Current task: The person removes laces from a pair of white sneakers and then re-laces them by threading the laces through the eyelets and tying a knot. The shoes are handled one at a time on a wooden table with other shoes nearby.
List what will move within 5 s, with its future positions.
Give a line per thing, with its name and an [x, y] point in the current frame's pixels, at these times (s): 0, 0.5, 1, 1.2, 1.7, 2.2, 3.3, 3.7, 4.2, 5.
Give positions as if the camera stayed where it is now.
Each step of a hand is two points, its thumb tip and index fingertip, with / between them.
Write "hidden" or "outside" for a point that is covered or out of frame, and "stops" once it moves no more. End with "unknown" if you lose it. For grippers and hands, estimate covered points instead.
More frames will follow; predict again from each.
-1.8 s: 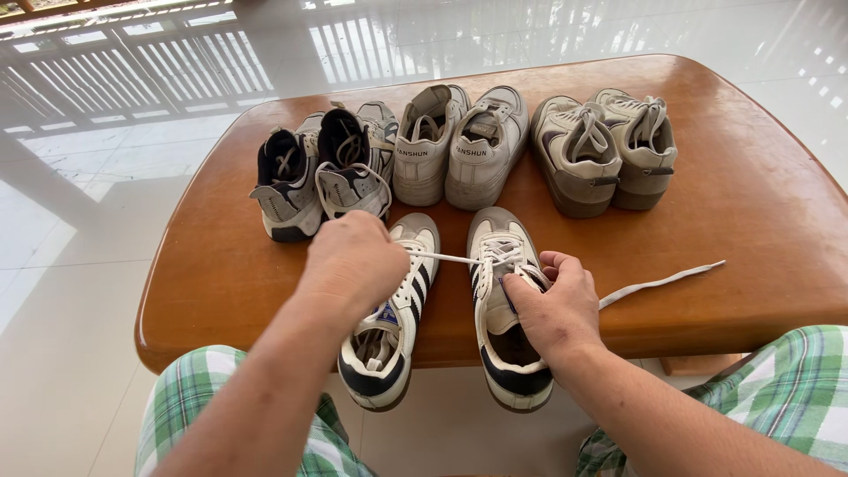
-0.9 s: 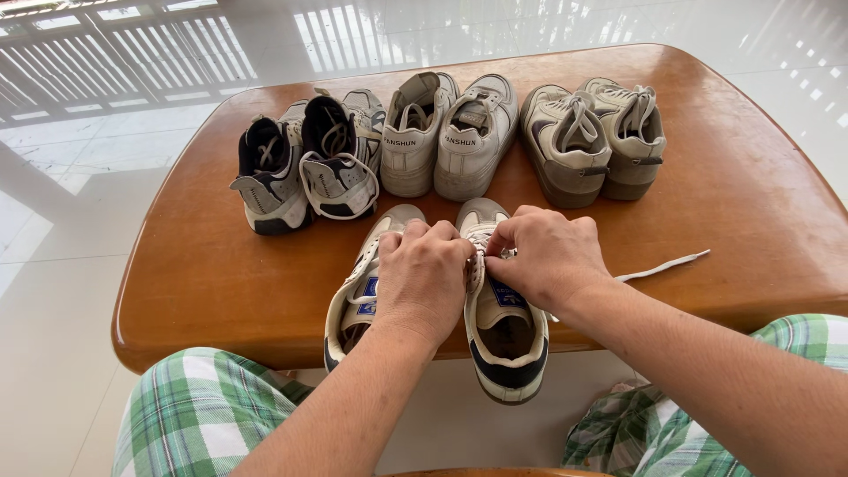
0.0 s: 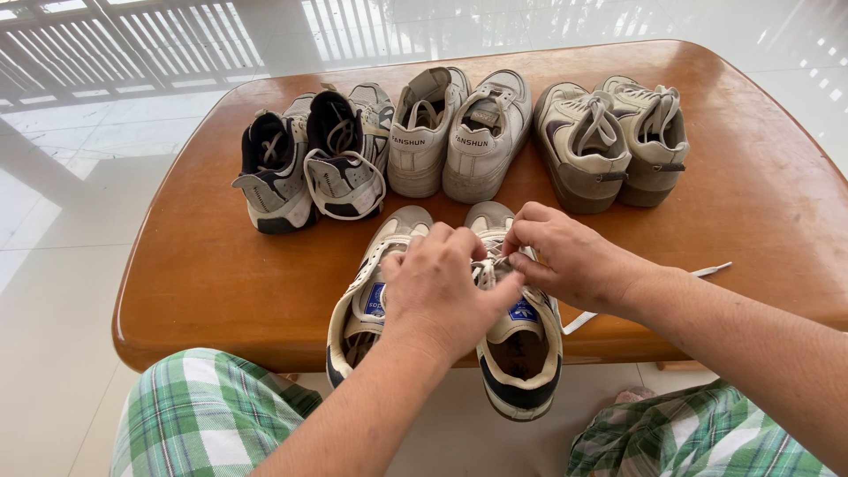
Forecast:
white sneaker with black stripes: [511, 313] [493, 311] [494, 315] [494, 314] [495, 316] [497, 314] [498, 321] [505, 317] [515, 318] [503, 325]
white shoelace: [492, 262] [486, 258] [495, 259] [493, 258] [493, 257] [496, 255] [490, 261] [515, 270] [511, 272] [506, 276]
left hand: [509, 275]/[474, 259] [477, 267]/[468, 287] [475, 259]/[475, 271] [480, 261]/[482, 266] [471, 247]/[468, 268] [474, 267]/[483, 266] [471, 250]/[458, 265] [497, 266]/[498, 259] [508, 290]/[504, 288] [494, 307]/[491, 282]
right hand: [514, 263]/[515, 255] [501, 279]/[502, 266] [505, 266]/[503, 278] [503, 266]/[502, 278] [499, 282]/[501, 273] [497, 271]/[500, 271] [494, 290]/[507, 271] [505, 329]/[530, 291] [532, 301]/[528, 302] [528, 274]/[531, 277]

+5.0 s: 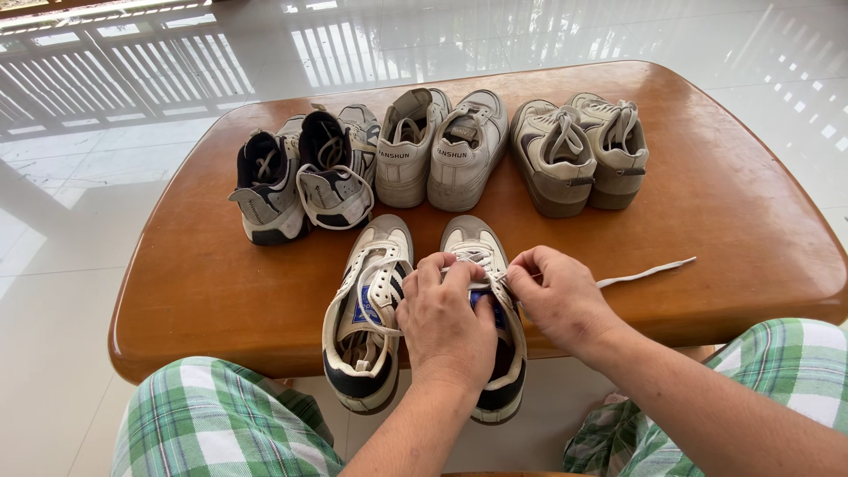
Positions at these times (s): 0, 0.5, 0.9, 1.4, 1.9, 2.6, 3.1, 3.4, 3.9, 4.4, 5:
white shoelace: [490, 272] [531, 278] [494, 272] [522, 272] [492, 274] [529, 243] [495, 266] [475, 259] [468, 266] [465, 265] [472, 262]
left hand: [480, 299]/[476, 277] [457, 306]/[443, 246] [469, 294]/[436, 274] [457, 302]/[439, 296] [479, 298]/[440, 267] [554, 231]/[576, 247] [475, 271]/[491, 285] [474, 256]/[468, 281] [452, 292]/[454, 291] [449, 290]/[454, 290] [460, 279]/[463, 295]
right hand: [510, 270]/[513, 273] [780, 223]/[763, 223] [522, 281]/[521, 258] [620, 256]/[625, 261] [511, 284]/[523, 284] [539, 167]/[516, 184] [512, 263]/[514, 212] [485, 274]/[475, 256] [477, 286]/[483, 284] [472, 274]/[476, 279] [477, 285]/[480, 283]

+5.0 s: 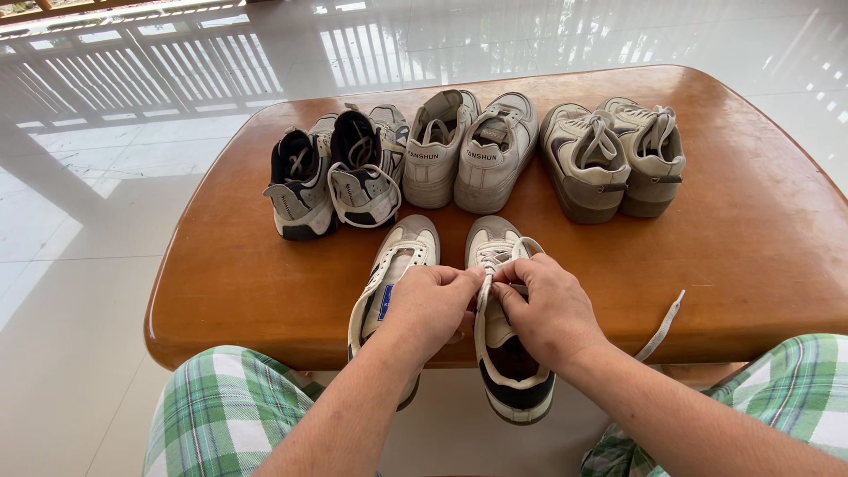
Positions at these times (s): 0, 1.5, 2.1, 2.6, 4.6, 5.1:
white shoelace: [493, 265] [504, 270] [512, 272] [508, 271] [520, 280] [543, 244]
left hand: [481, 281]/[483, 298] [471, 257]/[478, 247] [519, 292]/[511, 288] [507, 293]/[500, 285] unknown
right hand: [497, 288]/[500, 286] [526, 305]/[545, 297] [549, 284]/[538, 291] [533, 281]/[525, 290] [540, 266]/[538, 273] [581, 183]/[565, 189]

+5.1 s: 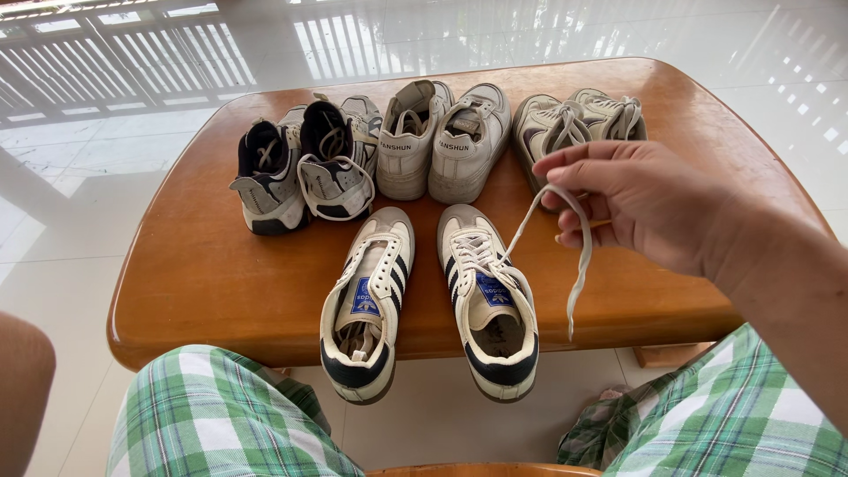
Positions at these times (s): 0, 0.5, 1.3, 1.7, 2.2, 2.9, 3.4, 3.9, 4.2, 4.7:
white shoelace: [523, 229] [522, 226] [525, 258] [520, 275] [505, 271] [479, 263] [468, 262] [470, 257] [474, 264] [445, 268]
right hand: [560, 167]/[544, 174] [575, 128]/[557, 99] [565, 211]/[556, 190] [550, 283]/[537, 232] [516, 268]/[508, 287] [491, 275]/[497, 275] [470, 286]/[474, 283] [477, 285]/[481, 276] [481, 298]/[486, 279] [483, 291]/[504, 251]

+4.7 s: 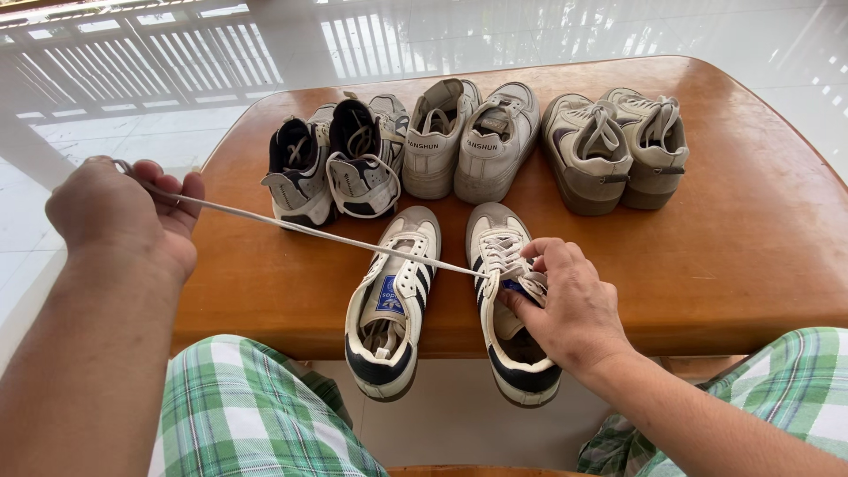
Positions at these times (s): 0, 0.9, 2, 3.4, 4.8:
white sneaker with black stripes: [510, 303] [512, 306] [517, 288] [510, 290] [510, 302]
white shoelace: [464, 269] [496, 268] [525, 258] [544, 272] [525, 268]
left hand: [124, 173]/[131, 162] [457, 270]/[460, 276] [527, 272]/[523, 274] [465, 284]/[472, 271] [506, 265]/[496, 248]
right hand: [502, 293]/[525, 252] [515, 291]/[544, 290] [552, 272]/[538, 283] [756, 207]/[747, 206] [563, 235]/[554, 256]

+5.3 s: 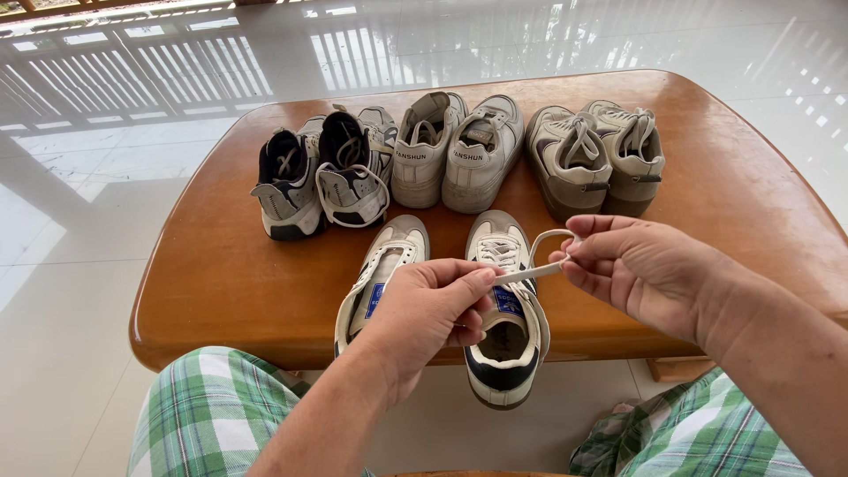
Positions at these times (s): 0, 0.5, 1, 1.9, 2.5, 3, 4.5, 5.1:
white shoelace: [519, 270] [494, 266] [490, 266] [481, 273] [475, 272] [477, 264] [473, 261] [485, 265]
left hand: [489, 270]/[501, 284] [490, 272]/[485, 274] [470, 286]/[468, 289] [402, 243]/[410, 253] [356, 246]/[350, 227] [467, 285]/[469, 287] [453, 278]/[450, 284] [460, 281]/[453, 298]
right hand: [574, 242]/[572, 229] [502, 286]/[498, 281] [494, 291]/[498, 288] [505, 304]/[519, 259] [501, 294]/[524, 282] [493, 292]/[496, 280] [480, 291]/[484, 286] [513, 286]/[523, 293]

